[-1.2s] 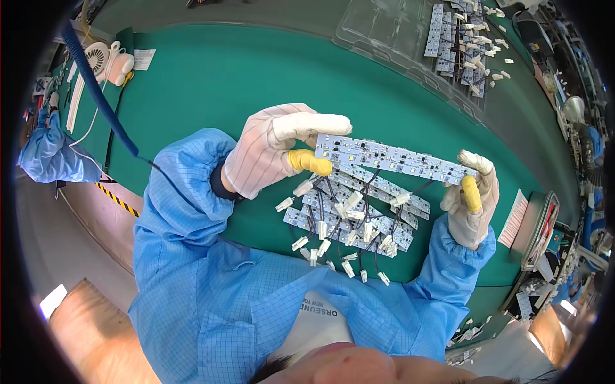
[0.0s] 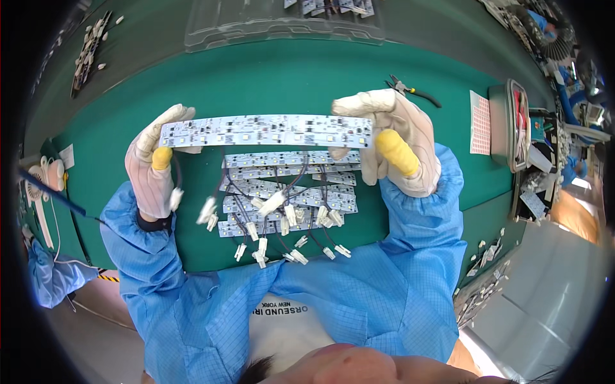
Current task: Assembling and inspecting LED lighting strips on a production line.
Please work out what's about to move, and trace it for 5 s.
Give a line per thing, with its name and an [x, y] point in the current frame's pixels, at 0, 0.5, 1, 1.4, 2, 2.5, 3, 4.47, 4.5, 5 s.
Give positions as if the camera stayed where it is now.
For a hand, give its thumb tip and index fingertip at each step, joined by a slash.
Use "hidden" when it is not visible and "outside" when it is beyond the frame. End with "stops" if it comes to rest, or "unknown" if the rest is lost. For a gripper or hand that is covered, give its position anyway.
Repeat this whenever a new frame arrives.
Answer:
white LED circuit strip with wired connectors: [267, 131] [254, 130] [242, 136] [244, 128] [251, 130] [247, 131] [243, 132] [258, 125] [259, 126] [253, 123]
left hand: [166, 146]/[177, 108] [167, 155]/[167, 107] [182, 180]/[179, 121] [172, 153]/[178, 108] [175, 147]/[177, 106] [169, 170]/[177, 116] [172, 165]/[179, 115] [180, 132]/[190, 116] [178, 132]/[186, 114] [164, 151]/[192, 129]
right hand: [390, 140]/[345, 106] [382, 140]/[351, 97] [376, 119]/[358, 89] [377, 121]/[350, 94] [376, 141]/[353, 100] [377, 120]/[354, 90] [368, 114]/[355, 91] [377, 135]/[346, 109] [372, 136]/[342, 114] [385, 103]/[353, 113]

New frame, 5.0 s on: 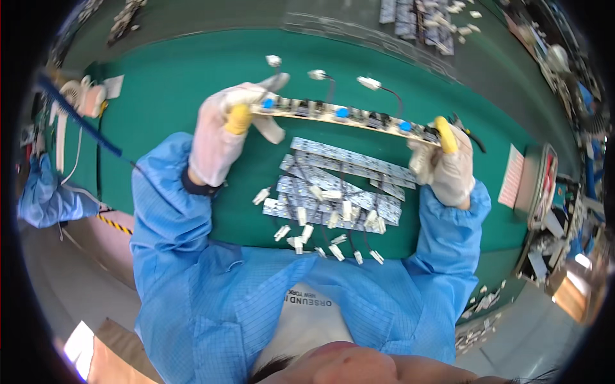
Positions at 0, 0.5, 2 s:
white LED circuit strip with wired connectors: [348, 116] [254, 71] [205, 68]
white LED circuit strip with wired connectors: [355, 158] [355, 158] [356, 94]
left hand: [251, 111]/[276, 101] [188, 55]/[204, 52] [235, 101]/[253, 42]
right hand: [454, 136]/[419, 136] [385, 159]/[389, 123] [435, 124]/[425, 123]

